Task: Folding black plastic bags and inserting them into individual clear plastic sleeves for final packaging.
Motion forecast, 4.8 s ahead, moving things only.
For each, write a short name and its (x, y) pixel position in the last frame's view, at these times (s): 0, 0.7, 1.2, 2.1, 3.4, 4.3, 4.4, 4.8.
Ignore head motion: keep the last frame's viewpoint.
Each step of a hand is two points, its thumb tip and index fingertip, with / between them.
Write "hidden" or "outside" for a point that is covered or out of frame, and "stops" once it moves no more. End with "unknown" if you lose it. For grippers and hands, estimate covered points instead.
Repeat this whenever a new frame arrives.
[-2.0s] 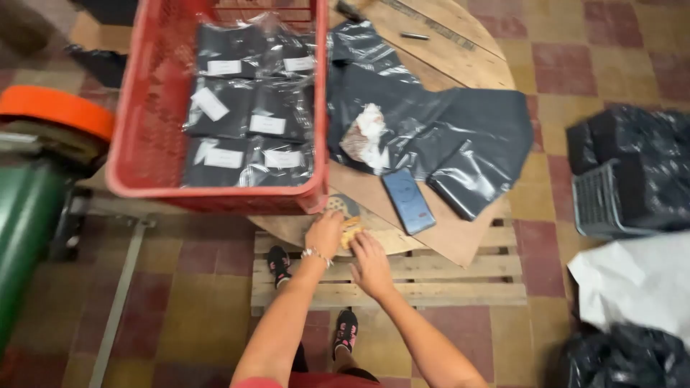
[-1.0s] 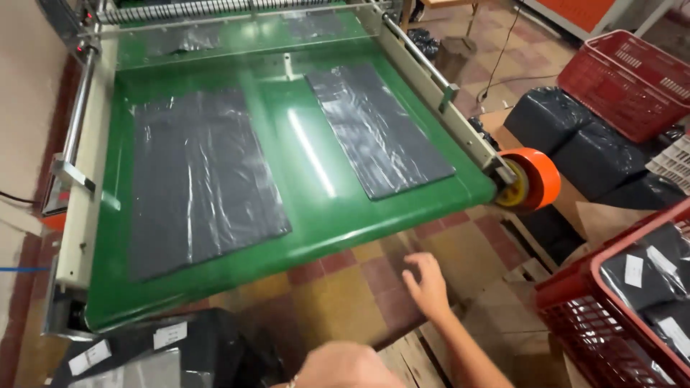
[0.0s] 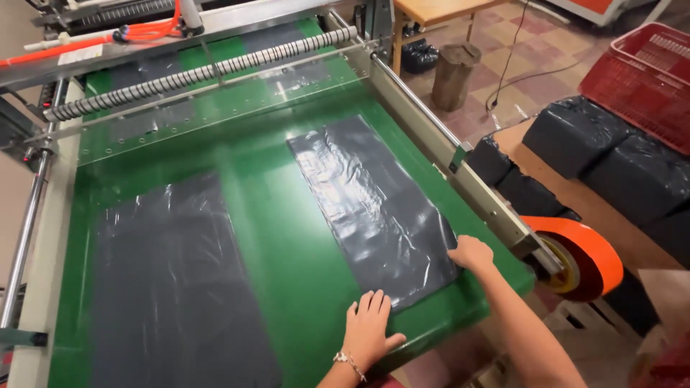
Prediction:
narrow stack of black plastic bags: (372, 210) (378, 250) (369, 250) (373, 254) (367, 257) (377, 276) (372, 272) (383, 278)
left hand: (403, 337)/(386, 298) (373, 335)/(365, 338) (317, 239)/(315, 245) (344, 236)/(360, 239) (316, 277)/(320, 268) (378, 281)/(359, 253) (369, 291)/(342, 259) (373, 325)/(370, 332)
right hand: (451, 253)/(458, 253) (466, 293)/(460, 278) (386, 196)/(388, 193) (380, 205)/(378, 193) (379, 206)/(383, 201) (362, 278)/(366, 243) (381, 266)/(387, 233) (373, 329)/(364, 308)

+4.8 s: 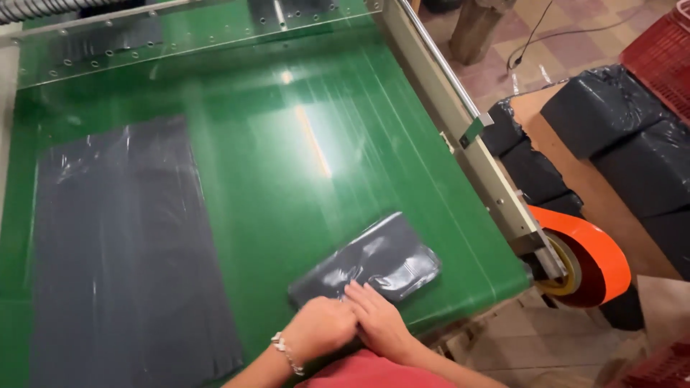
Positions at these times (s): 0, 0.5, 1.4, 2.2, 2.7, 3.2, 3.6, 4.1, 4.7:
narrow stack of black plastic bags: (369, 267) (391, 269) (380, 268) stops
wide stack of black plastic bags: (129, 259) (129, 259) (75, 293) (83, 288) (92, 285) (92, 288) (103, 280) (105, 272) (90, 276)
left hand: (351, 320)/(347, 326) (366, 266)/(352, 268) (201, 361)/(190, 356) (204, 347)/(206, 343) (79, 334)/(39, 350) (72, 315)/(43, 333) (72, 291)/(59, 299) (59, 292)/(55, 297) (41, 302)/(28, 309)
right hand: (350, 322)/(344, 298) (417, 289)/(413, 286) (174, 248)/(187, 250) (190, 238)/(201, 230) (206, 231)/(214, 225) (185, 243)/(204, 229) (185, 235)/(203, 230) (181, 232)/(209, 219) (163, 250)/(201, 233)

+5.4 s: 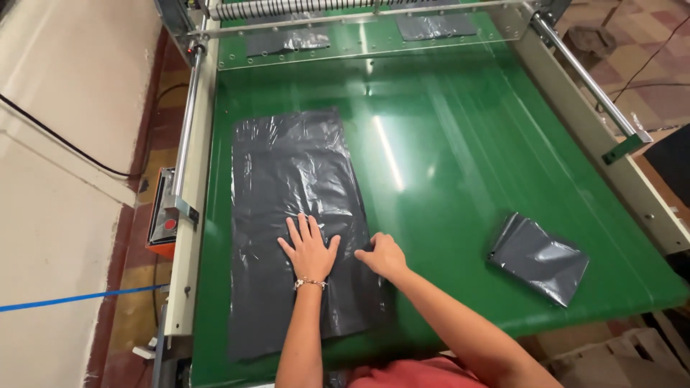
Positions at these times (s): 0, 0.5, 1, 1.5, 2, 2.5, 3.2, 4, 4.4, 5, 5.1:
wide stack of black plastic bags: (300, 224) (299, 228) (298, 227) (299, 226) (298, 226) (298, 226) (298, 229) (337, 185) (390, 249) (361, 228) (359, 228)
left hand: (339, 238)/(311, 219) (335, 239)/(314, 223) (347, 297)/(335, 276) (331, 312)/(332, 298) (330, 316)/(334, 299) (334, 320)/(339, 301) (348, 323)/(340, 297) unknown
right hand: (351, 254)/(371, 247) (345, 275)/(368, 268) (349, 269)/(356, 262) (361, 236)/(363, 249) (367, 318)/(372, 297) (365, 310)/(365, 302) (354, 291)/(352, 284) (392, 273)/(399, 240) (540, 347)/(480, 296) (405, 169)/(404, 176) (400, 167)/(402, 173)

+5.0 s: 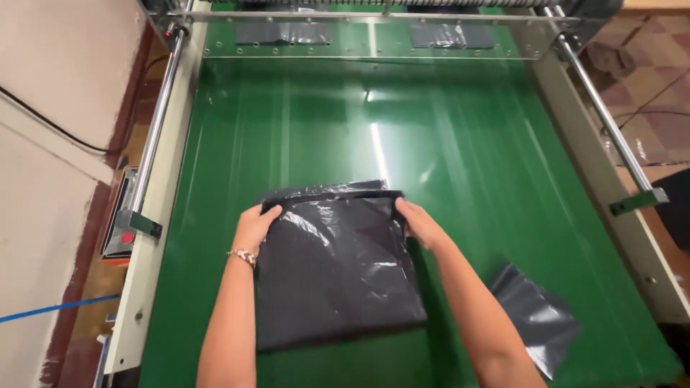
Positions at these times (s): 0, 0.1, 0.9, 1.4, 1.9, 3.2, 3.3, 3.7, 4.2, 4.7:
narrow stack of black plastic bags: (536, 318) (536, 318) (536, 318) (536, 318) (536, 318) (536, 318) (536, 318) (536, 318) (519, 313) (509, 322)
wide stack of black plastic bags: (336, 267) (336, 264) (335, 257) (337, 259) (330, 293) (345, 328) (344, 344) (358, 312) (357, 318) (362, 319)
left hand: (286, 213)/(282, 213) (280, 211)/(277, 214) (352, 254)/(340, 228) (322, 242)/(327, 232) (246, 262)/(272, 263) outside (345, 376)/outside (331, 316)/(312, 329) (344, 308)/(324, 296) (516, 307)/(500, 292)
right hand: (393, 204)/(392, 209) (388, 198)/(391, 202) (362, 205)/(354, 176) (360, 202)/(359, 190) (385, 308)/(381, 307) outside/(322, 377) outside (386, 328)/(377, 331) (509, 336)/(516, 312) (547, 329)/(548, 305)

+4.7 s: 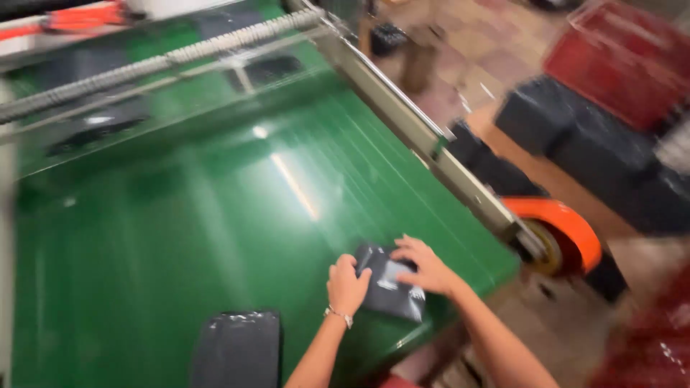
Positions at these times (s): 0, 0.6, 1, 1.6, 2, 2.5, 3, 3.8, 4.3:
narrow stack of black plastic bags: (388, 282) (381, 271) (250, 342) (275, 331) (276, 351) (284, 338) (286, 338) (264, 360) (260, 361)
small white paper label: hidden hidden outside outside outside outside outside outside (229, 380)
left hand: (369, 270)/(355, 263) (359, 267)/(349, 261) (206, 333)/(192, 334) (226, 352)/(203, 346) outside outside outside outside outside
right hand: (393, 276)/(390, 255) (379, 272)/(364, 239) (248, 342)/(240, 321) (246, 353)/(220, 301) (241, 372)/(241, 362) (243, 366)/(248, 352) (243, 364)/(248, 351) (227, 382)/(229, 366) outside/(233, 366)

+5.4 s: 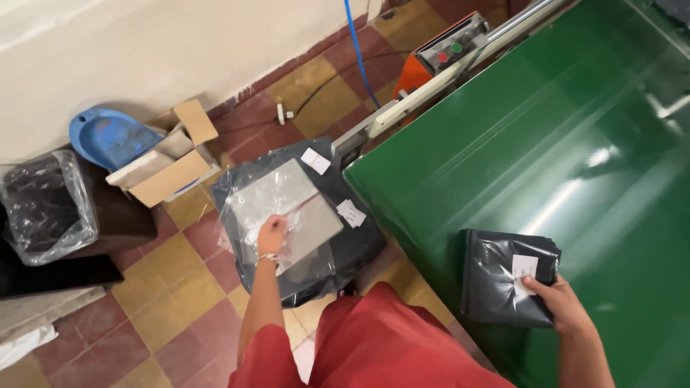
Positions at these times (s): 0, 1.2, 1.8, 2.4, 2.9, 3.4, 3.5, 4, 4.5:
narrow stack of black plastic bags: (509, 277) outside (585, 377) (574, 359) (577, 349) (579, 351) (590, 348) (598, 313) (570, 251)
small white paper label: (524, 274) outside (599, 381) (591, 366) (588, 347) (588, 347) (605, 339) (618, 307) (588, 253)
clear plastic sleeve: (286, 213) (591, 269) (607, 272) (595, 269) (600, 272) (628, 285) (625, 283) (604, 257) (577, 221)
left hand: (284, 224)/(285, 225) (580, 314)/(570, 319) (605, 331)/(602, 310) (606, 326)/(601, 323) (629, 317)/(626, 315) (647, 351)/(639, 339) (630, 332)/(626, 323) (576, 293)/(594, 295) (564, 267)/(565, 272)
right hand: (524, 281)/(523, 273) outside outside/(601, 376) (593, 364)/(602, 368) (588, 353)/(602, 348) (596, 341)/(594, 331) (609, 342)/(603, 329) (622, 366)/(604, 329) (565, 285)/(569, 277)

